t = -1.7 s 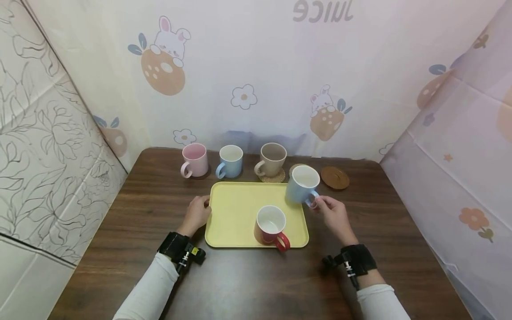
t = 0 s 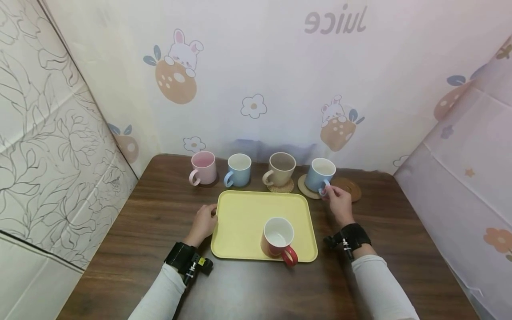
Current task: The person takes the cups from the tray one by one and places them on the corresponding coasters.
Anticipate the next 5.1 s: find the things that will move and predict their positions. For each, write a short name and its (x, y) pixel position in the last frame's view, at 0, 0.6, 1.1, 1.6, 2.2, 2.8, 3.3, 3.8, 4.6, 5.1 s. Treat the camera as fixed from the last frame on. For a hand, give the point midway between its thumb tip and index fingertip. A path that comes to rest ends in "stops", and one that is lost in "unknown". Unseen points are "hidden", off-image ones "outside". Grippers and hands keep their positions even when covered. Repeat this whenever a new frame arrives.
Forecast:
red mug: (278, 238) (278, 238) (278, 238) (278, 238) (278, 238) (278, 238) (278, 238) (277, 237) (277, 237) (287, 228)
right hand: (334, 187) (332, 189) (333, 188) (340, 187) (333, 202) (312, 230) (302, 245) (297, 252) (295, 257) (309, 248)

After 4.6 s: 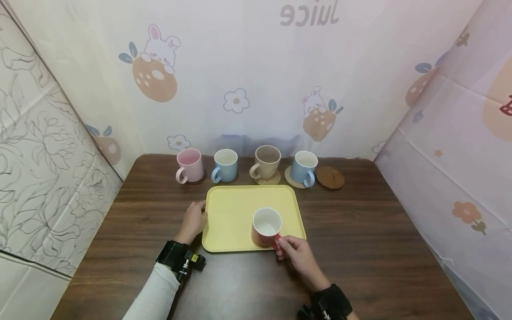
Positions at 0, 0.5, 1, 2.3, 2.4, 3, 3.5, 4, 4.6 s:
red mug: (266, 228) (276, 218) (303, 200) (341, 175) (341, 173) (341, 169) (337, 169) stops
right hand: (284, 244) (297, 235) (325, 219) (357, 186) (357, 184) (355, 176) (350, 175) stops

